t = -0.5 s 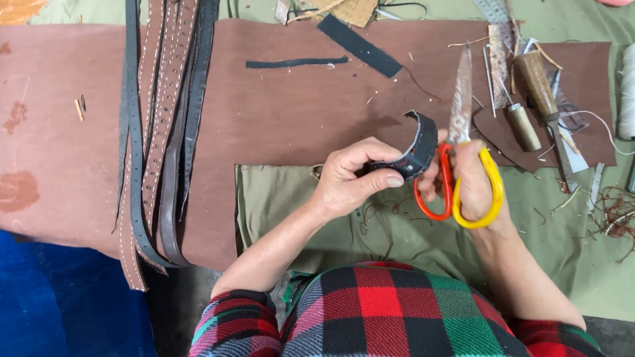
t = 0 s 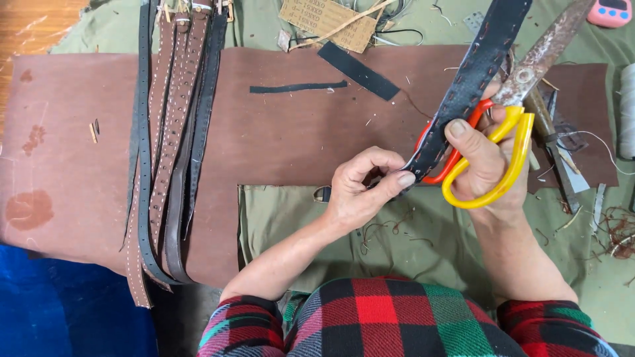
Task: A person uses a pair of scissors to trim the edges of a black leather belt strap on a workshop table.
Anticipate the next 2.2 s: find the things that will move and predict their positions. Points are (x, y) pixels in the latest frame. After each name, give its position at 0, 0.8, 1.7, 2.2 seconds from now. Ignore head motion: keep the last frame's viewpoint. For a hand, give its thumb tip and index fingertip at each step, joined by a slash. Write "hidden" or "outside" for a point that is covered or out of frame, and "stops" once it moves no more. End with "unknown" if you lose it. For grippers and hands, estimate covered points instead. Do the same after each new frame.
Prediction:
scissors with red and yellow handles: (499, 111) (503, 101) (481, 138) (474, 148)
black leather belt: (462, 94) (476, 81) (483, 109) (485, 110)
left hand: (409, 178)/(403, 174) (416, 155)/(415, 154) (398, 168)/(403, 162) (403, 165)/(411, 152)
right hand: (457, 127)/(489, 89) (467, 115)/(485, 86) (457, 131)/(466, 96) (440, 142)/(464, 103)

